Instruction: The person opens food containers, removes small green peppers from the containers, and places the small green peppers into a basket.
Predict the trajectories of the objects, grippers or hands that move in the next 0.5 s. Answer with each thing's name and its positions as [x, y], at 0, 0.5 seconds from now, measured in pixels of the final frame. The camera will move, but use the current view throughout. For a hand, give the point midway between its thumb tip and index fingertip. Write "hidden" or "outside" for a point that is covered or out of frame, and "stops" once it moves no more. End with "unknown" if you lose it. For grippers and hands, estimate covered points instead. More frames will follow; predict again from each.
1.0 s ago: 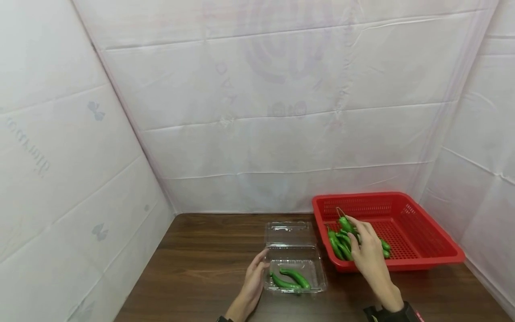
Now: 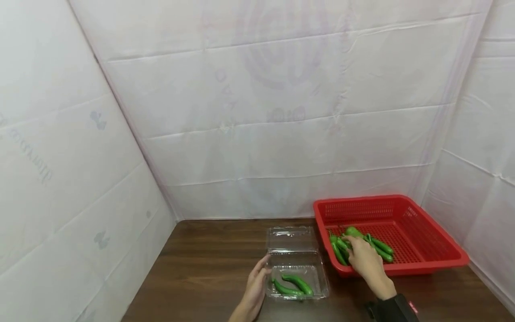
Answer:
right hand: [339, 246] [327, 243]

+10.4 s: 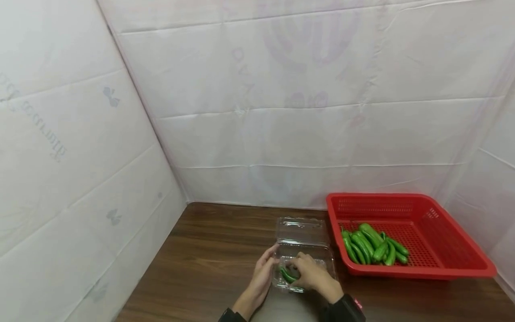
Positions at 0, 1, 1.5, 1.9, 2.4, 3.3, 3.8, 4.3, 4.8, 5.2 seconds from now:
slender curved green pepper: [290, 278] [303, 253] [305, 246] [306, 244] [310, 241] [313, 239] [318, 237] [322, 237] [328, 232] [332, 231]
right hand: [282, 279] [302, 257] [303, 253] [303, 251] [306, 249] [307, 245] [311, 243] [314, 242] [321, 236] [325, 235]

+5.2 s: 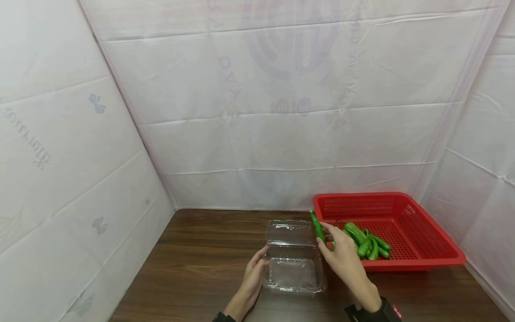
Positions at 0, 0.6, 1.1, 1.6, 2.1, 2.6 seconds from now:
slender curved green pepper: [319, 229] [322, 225] [327, 224] [333, 222] [340, 222] [341, 222]
right hand: [313, 233] [316, 230] [322, 228] [328, 225] [335, 226] [337, 227]

